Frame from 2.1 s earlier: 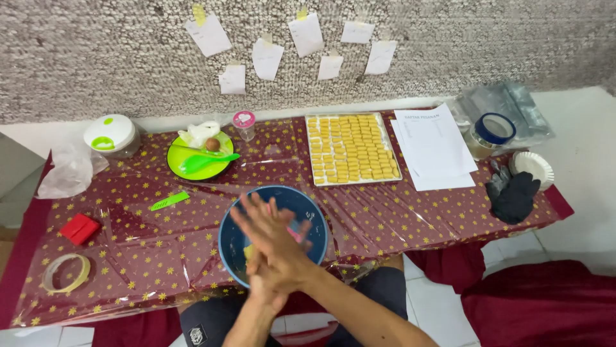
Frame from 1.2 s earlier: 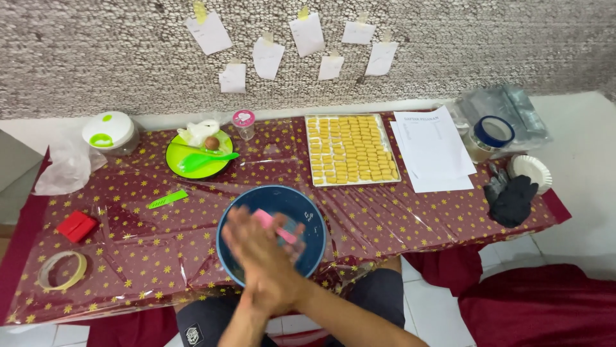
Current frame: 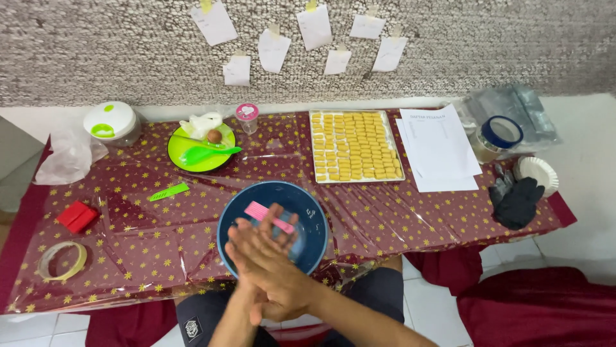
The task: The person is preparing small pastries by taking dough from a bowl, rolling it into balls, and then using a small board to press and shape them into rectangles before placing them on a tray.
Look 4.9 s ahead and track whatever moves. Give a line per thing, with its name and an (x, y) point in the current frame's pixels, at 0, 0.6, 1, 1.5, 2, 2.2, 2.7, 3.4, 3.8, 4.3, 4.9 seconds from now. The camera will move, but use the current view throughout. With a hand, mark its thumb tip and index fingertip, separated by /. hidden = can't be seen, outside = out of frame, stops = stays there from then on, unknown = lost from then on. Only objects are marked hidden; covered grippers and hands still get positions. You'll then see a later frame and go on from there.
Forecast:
pink ridged shaping board: (267, 216) (263, 217) (294, 234) (275, 212) (283, 217) (265, 210) (240, 211) (227, 223) (223, 222) (251, 223) (229, 219)
small piece of yellow dough: hidden hidden hidden hidden hidden (266, 256) (275, 249) (242, 238) (244, 235) (266, 234) (253, 255)
left hand: (238, 223)/(277, 205) (225, 232)/(272, 204) (252, 239)/(261, 207) (241, 231)/(268, 200) (247, 221)/(287, 203) (247, 213)/(279, 204) (254, 225)/(261, 220) (250, 241)/(245, 231) (238, 234)/(236, 228) (260, 235)/(269, 225) (223, 226)/(237, 206)
right hand: (255, 325)/(228, 246) (253, 307)/(218, 248) (252, 264)/(233, 202) (243, 280)/(226, 227) (258, 279)/(228, 225) (266, 225)/(261, 211) (276, 258)/(279, 238) (271, 255)/(275, 253) (285, 266)/(263, 264) (264, 242)/(266, 235) (251, 265)/(255, 257)

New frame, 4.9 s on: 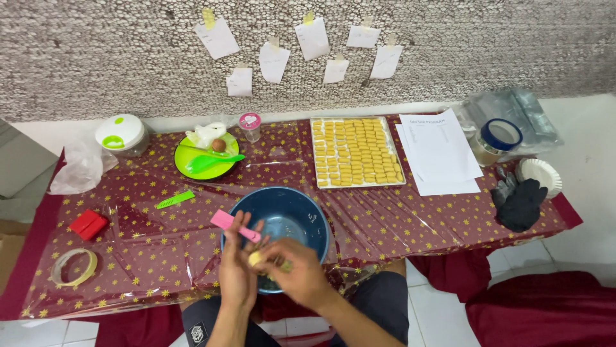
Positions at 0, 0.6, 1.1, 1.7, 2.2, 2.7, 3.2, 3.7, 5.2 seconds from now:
pink ridged shaping board: (233, 225) (263, 214) (284, 220) (280, 221) (298, 228) (266, 210) (282, 217) (296, 224) (270, 218)
left hand: (227, 231)/(240, 212) (215, 243)/(270, 203) (244, 242)/(266, 209) (256, 229)/(284, 210) (265, 237)/(281, 218) (235, 219)/(273, 198) (265, 260)/(260, 219) (272, 229)/(299, 212) (235, 229)/(275, 207)
right hand: (254, 269)/(259, 261) (239, 325)/(203, 260) (246, 273)/(233, 232) (246, 319)/(218, 243) (257, 273)/(241, 208) (246, 302)/(225, 241) (253, 315)/(225, 239) (262, 277)/(241, 209) (244, 298)/(224, 246)

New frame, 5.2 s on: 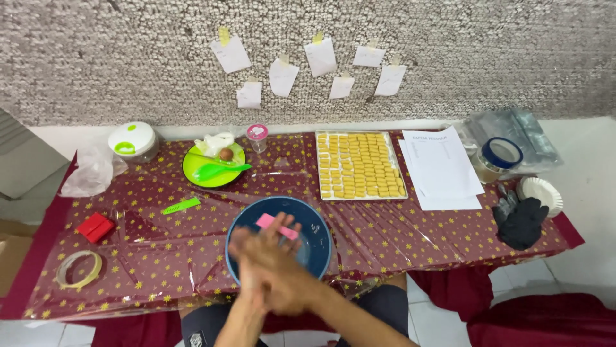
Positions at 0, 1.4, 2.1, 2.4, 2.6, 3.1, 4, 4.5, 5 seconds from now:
pink ridged shaping board: (275, 226) (252, 221) (286, 235) stops
small piece of yellow dough: hidden (284, 254) (282, 246) (282, 244) stops
left hand: (241, 234)/(280, 215) (263, 234)/(270, 221) (279, 259)/(286, 233) (278, 247)/(289, 242) (280, 247)/(291, 240) (282, 250)/(290, 242) (279, 254)/(279, 244) (278, 250)/(278, 240) (281, 250)/(282, 234)
right hand: (249, 301)/(232, 250) (284, 263)/(283, 247) (288, 251)/(282, 244) (286, 255)/(283, 230) (285, 250)/(285, 218) (286, 245)/(286, 221) (283, 244)/(282, 220) (278, 247)/(282, 222) (285, 243)/(284, 220)

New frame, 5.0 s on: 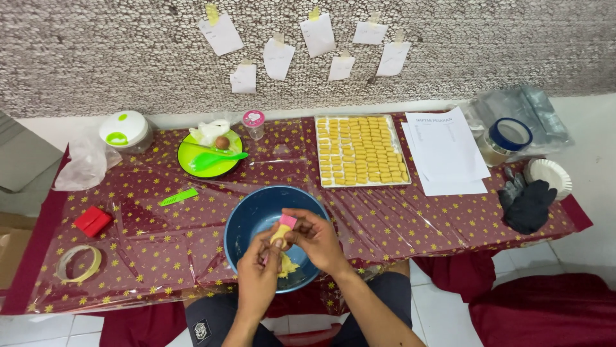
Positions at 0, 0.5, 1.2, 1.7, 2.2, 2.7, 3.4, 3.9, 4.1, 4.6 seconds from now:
pink ridged shaping board: (286, 225) (286, 226) (284, 225) (282, 229) (282, 227) (279, 224) (285, 228) (281, 226) (276, 249) (273, 253)
right hand: (283, 236)/(282, 212) (281, 234)/(279, 214) (281, 236)/(277, 214) (284, 234)/(278, 214) (281, 234)/(274, 219) (284, 233)/(275, 214) (280, 231)/(278, 232) (286, 229)/(277, 225) (283, 229)/(285, 234) (286, 230)/(282, 228)

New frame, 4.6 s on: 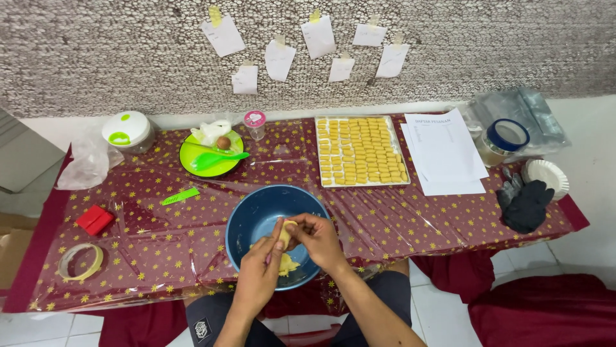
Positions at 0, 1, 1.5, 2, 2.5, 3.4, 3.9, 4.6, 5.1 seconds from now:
pink ridged shaping board: (274, 250) (268, 256) (268, 242) (261, 231) (268, 225) (265, 235) (273, 225) (275, 223) (277, 237)
small piece of yellow dough: (287, 232) (279, 240) (269, 238) (260, 233) (267, 229) (267, 230) (272, 229) (274, 226) (281, 226)
left hand: (282, 244)/(281, 218) (284, 244)/(285, 235) (263, 239)/(271, 242) (253, 239)/(261, 226) (256, 236)/(267, 220) (244, 232)/(269, 222) (270, 237)/(274, 220) (274, 242)/(270, 217) (269, 227)/(279, 214)
right hand: (286, 228)/(282, 226) (283, 228)/(283, 237) (279, 227)/(273, 239) (263, 264)/(260, 271) (267, 240)/(272, 238) (267, 248)/(274, 207) (274, 243)/(272, 219) (279, 236)/(276, 212) (280, 235)/(279, 212)

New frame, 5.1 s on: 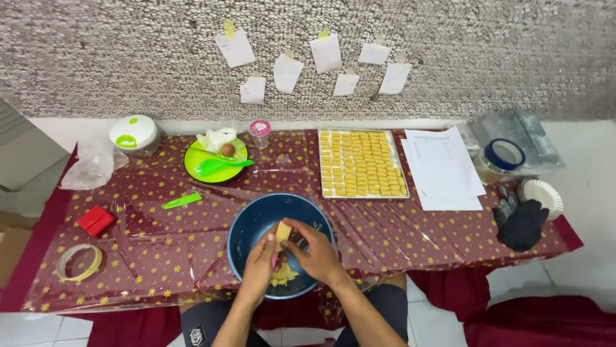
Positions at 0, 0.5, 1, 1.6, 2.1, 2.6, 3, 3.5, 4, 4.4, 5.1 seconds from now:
pink ridged shaping board: (279, 245) (285, 244) (293, 237) (294, 238) stops
small piece of yellow dough: (283, 234) (289, 232) (298, 226) (300, 228) (306, 231) (309, 231) (304, 235) (306, 236) (305, 234) stops
left hand: (272, 235)/(282, 222) (274, 232)/(286, 219) (291, 255)/(292, 220) (289, 253)/(294, 221) (291, 255)/(299, 225) (289, 254)/(296, 228) stops
right hand: (283, 243)/(282, 220) (281, 243)/(287, 217) (290, 232)/(296, 214) (289, 233)/(296, 216) (290, 231)/(302, 224) (294, 228)/(304, 224) (299, 225)/(303, 218) (300, 222)/(304, 218) (303, 219)/(304, 218) (302, 219)/(302, 219) (310, 213)/(302, 219)

